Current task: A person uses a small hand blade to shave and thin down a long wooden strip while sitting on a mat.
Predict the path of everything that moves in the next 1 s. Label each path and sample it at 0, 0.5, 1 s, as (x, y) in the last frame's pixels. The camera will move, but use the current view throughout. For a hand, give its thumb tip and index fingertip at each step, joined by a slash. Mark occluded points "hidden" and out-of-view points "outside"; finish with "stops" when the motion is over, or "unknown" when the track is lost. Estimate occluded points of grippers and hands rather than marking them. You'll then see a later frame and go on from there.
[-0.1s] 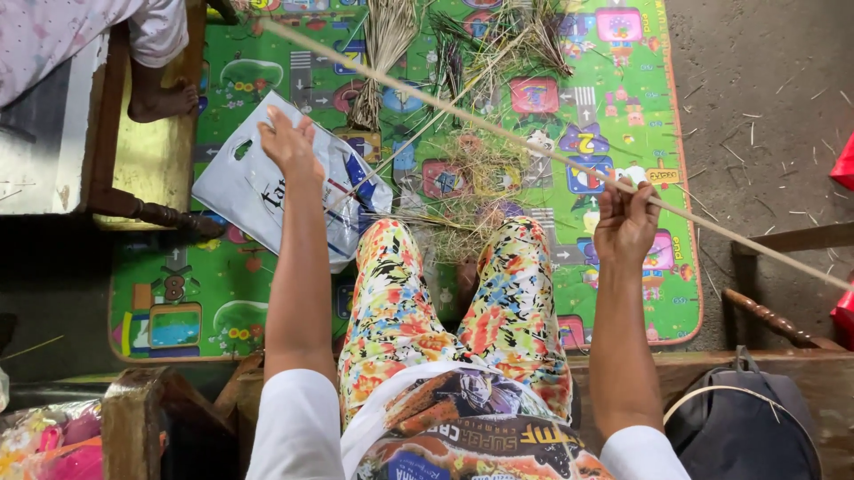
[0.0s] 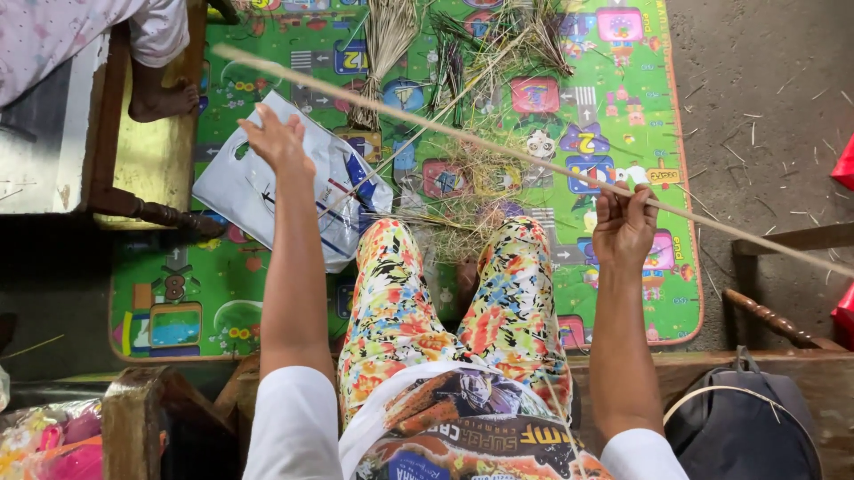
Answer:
long thin wooden strip: (560, 165) (543, 179) (537, 186)
left hand: (258, 109)/(243, 122) (199, 115)/(175, 111) (177, 136)/(153, 138)

